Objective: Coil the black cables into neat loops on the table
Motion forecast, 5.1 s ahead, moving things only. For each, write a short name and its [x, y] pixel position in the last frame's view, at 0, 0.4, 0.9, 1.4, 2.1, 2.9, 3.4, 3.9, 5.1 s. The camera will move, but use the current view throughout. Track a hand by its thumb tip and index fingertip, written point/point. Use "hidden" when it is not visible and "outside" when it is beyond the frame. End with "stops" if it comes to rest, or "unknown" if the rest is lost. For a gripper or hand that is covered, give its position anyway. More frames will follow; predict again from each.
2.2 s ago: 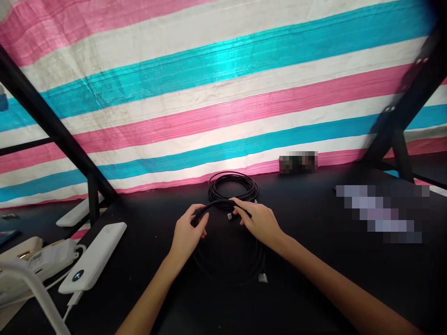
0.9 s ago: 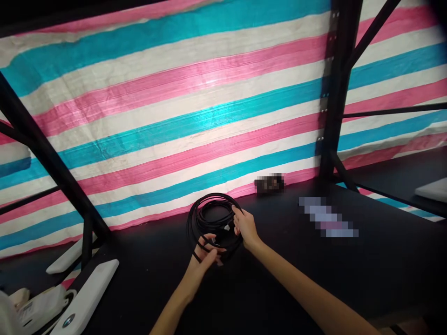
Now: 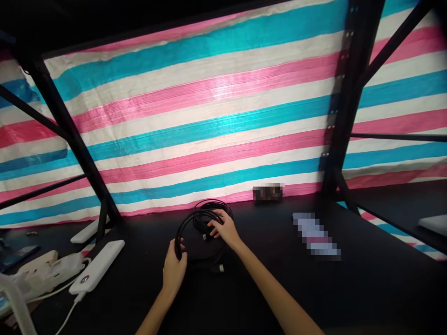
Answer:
coiled black cable: [202, 237] [201, 244] [206, 240] [205, 251] [207, 248] [207, 249] [207, 252] [207, 253] [207, 245]
left hand: [185, 250]/[183, 240] [182, 252]/[182, 251] [183, 249]/[185, 249] [183, 251]/[185, 269] [185, 249]/[186, 246] [186, 252]/[188, 253] [187, 252]/[187, 245] [191, 241]/[191, 236] [195, 230]/[197, 222]
right hand: [213, 220]/[212, 213] [213, 225]/[209, 220] [221, 230]/[222, 229] [225, 249]/[224, 247] [225, 248]/[224, 247] [225, 249]/[224, 245] [226, 249]/[226, 245] [226, 247]/[226, 251] [214, 220]/[214, 219]

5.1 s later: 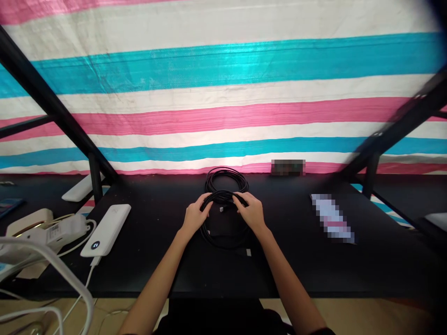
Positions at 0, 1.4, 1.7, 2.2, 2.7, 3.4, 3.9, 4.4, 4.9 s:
coiled black cable: [226, 220] [222, 224] [224, 224] [228, 204] [227, 208] [223, 216] [208, 200] [216, 193] [210, 192]
left hand: [211, 203]/[213, 194] [208, 197]/[218, 204] [212, 201]/[215, 202] [222, 215]/[229, 216] [220, 217]/[232, 222] [208, 199]/[214, 200] [191, 193]/[197, 192] [206, 201]/[203, 191] [197, 197]/[193, 189]
right hand: [235, 197]/[233, 194] [229, 202]/[226, 193] [231, 199]/[228, 196] [248, 190]/[247, 192] [245, 191]/[241, 192] [231, 198]/[230, 190] [220, 211]/[216, 208] [225, 205]/[229, 210] [228, 201]/[228, 196]

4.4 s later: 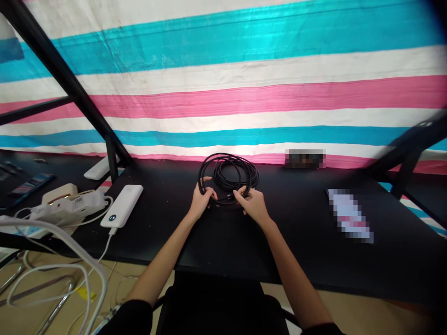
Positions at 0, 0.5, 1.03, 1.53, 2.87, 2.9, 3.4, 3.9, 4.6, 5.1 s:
coiled black cable: [224, 180] [218, 178] [222, 179] [227, 180] [235, 171] [236, 172] [241, 166] [241, 165] [237, 174] [236, 174]
left hand: [214, 187]/[211, 178] [206, 182]/[202, 174] [210, 181]/[206, 173] [217, 186]/[212, 178] [228, 193]/[222, 178] [227, 193]/[222, 178] [229, 192]/[225, 178] [233, 181]/[225, 168] [218, 181]/[213, 176] [211, 180]/[213, 176]
right hand: [233, 192]/[237, 198] [236, 188]/[236, 184] [245, 183]/[246, 171] [241, 186]/[241, 175] unknown

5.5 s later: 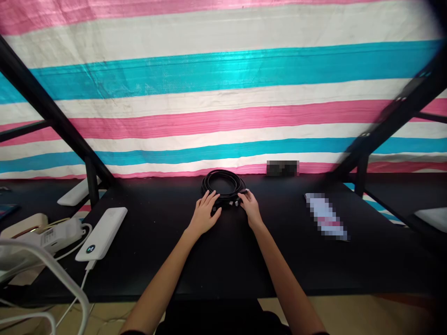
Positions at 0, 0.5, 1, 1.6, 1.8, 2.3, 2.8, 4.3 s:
coiled black cable: [223, 187] [223, 187] [221, 185] [201, 199] [201, 199] [182, 193] [164, 192] [161, 190]
bundle of coiled black cables: [223, 192] [223, 192] [221, 189] [201, 203] [201, 202] [183, 197] [164, 196] [162, 193]
left hand: [219, 209]/[221, 195] [221, 210]/[220, 192] [222, 207]/[220, 195] [221, 211]/[214, 207] [222, 219]/[215, 210] [195, 207]/[192, 200] [171, 205]/[167, 195] [197, 194]/[204, 202]
right hand: [239, 193]/[241, 189] [235, 196]/[243, 187] [234, 196]/[242, 188] [226, 200]/[226, 194] [230, 198]/[232, 191] [234, 197]/[236, 191] [235, 196]/[235, 191] [249, 189]/[256, 204]

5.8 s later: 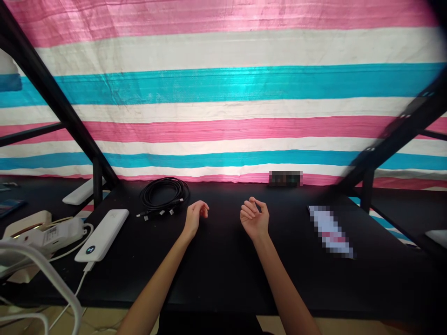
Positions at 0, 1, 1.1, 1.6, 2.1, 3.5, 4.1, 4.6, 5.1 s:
coiled black cable: [165, 195] [164, 194] [165, 194] [165, 194] [155, 188] [222, 212] [232, 203] [231, 211] [213, 190]
left hand: [203, 203]/[209, 210] [180, 197]/[176, 200] [183, 198]/[175, 201] [186, 202]/[173, 200] [166, 190]/[164, 195] [235, 246]/[232, 230] [222, 235]/[218, 200] [206, 198]/[212, 207] [141, 190]/[150, 193]
right hand: [254, 201]/[256, 203] [252, 200]/[255, 203] [252, 201]/[254, 202] [252, 200]/[255, 204] [250, 201]/[253, 204] [233, 205]/[235, 197] [249, 197]/[249, 189] [244, 198]/[242, 192] [284, 195]/[283, 189]

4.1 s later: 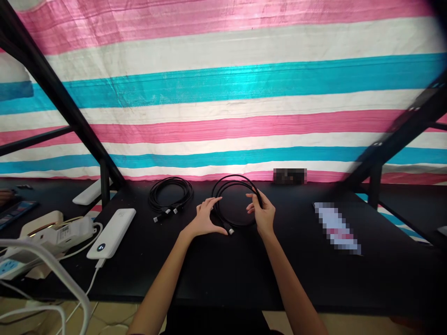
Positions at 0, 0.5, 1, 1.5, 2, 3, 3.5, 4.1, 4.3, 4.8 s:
coiled black cable: [237, 201] [235, 209] [218, 189] [225, 192] [225, 195] [223, 204] [236, 203] [231, 206] [228, 208] [229, 221]
left hand: [228, 233]/[223, 199] [211, 197]/[217, 205] [147, 190]/[156, 192] [149, 191]/[155, 191] [157, 190]/[164, 190] [191, 189]/[199, 194] [213, 201]/[211, 202] [220, 206]/[213, 194] [213, 199]/[214, 198] [217, 205]/[217, 200]
right hand: [253, 195]/[253, 187] [249, 195]/[247, 190] [289, 193]/[288, 187] [313, 201]/[310, 196] [300, 196]/[295, 192] [242, 206]/[232, 199] [253, 198]/[262, 186] [245, 198]/[241, 192] [245, 198]/[245, 188] [237, 204]/[237, 193]

